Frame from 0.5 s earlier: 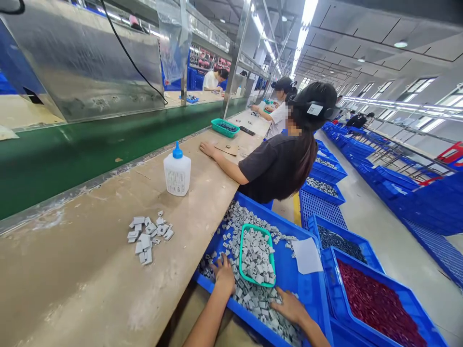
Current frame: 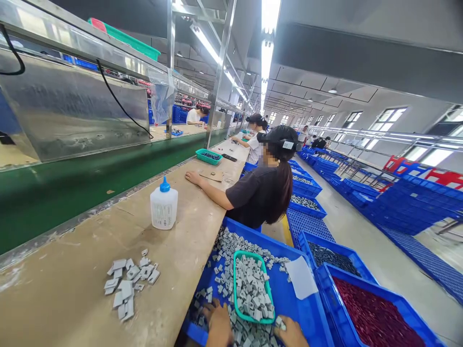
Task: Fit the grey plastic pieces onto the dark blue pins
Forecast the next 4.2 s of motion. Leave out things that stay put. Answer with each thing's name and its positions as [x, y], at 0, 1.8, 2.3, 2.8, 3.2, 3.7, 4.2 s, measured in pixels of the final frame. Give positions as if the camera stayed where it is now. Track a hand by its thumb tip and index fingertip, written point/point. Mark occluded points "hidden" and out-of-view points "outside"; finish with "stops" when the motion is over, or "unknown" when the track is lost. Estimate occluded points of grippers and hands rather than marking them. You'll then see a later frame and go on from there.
left hand: outside/[224, 307] [271, 327]/[262, 317] [242, 323]/[238, 318] [235, 276]/[233, 278] [257, 262]/[254, 256] [244, 272]/[236, 264] [238, 277]/[236, 273]

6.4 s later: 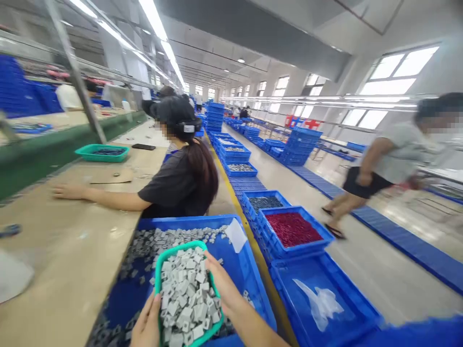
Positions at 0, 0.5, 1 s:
teal basket of grey pieces: [188, 295] [159, 317] hidden
left hand: [160, 299]/[159, 296] outside/[112, 344] unknown
right hand: [208, 262]/[206, 253] [168, 265]/[158, 270] outside

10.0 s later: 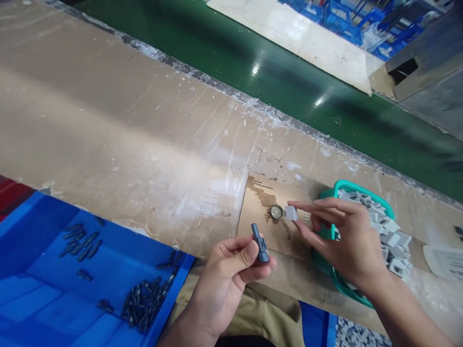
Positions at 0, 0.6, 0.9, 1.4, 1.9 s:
dark blue pin: [260, 243] [307, 250] [328, 255] outside outside
grey plastic piece: [291, 213] [325, 254] [349, 262] outside outside
left hand: [261, 242]/[264, 242] [312, 251]/[309, 250] [348, 264]/[324, 257] outside/[451, 290] outside
right hand: [299, 222]/[303, 205] [336, 271]/[416, 286] [361, 276]/[442, 306] outside unknown

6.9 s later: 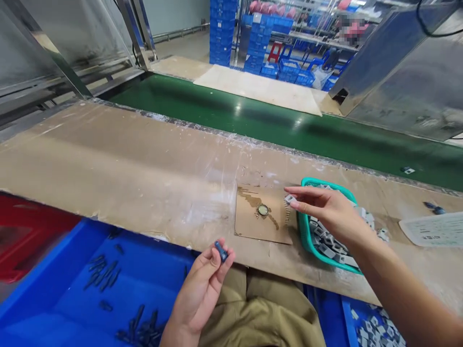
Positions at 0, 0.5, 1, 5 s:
dark blue pin: [221, 252] [231, 248] [245, 236] hidden
grey plastic piece: [290, 200] [268, 207] [273, 208] hidden
left hand: [219, 253]/[221, 242] [230, 243]/[231, 244] [245, 234]/[244, 231] unknown
right hand: [289, 204]/[283, 192] [269, 209]/[264, 207] [275, 212]/[271, 206] unknown

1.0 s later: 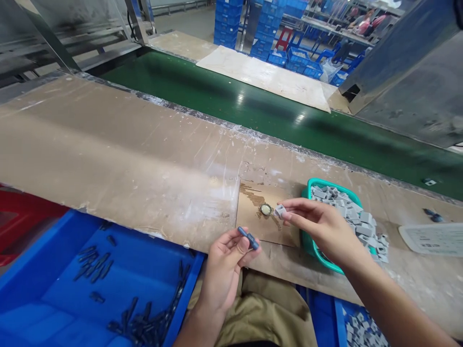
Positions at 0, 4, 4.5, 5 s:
grey plastic piece: hidden hidden [382, 207] [293, 202]

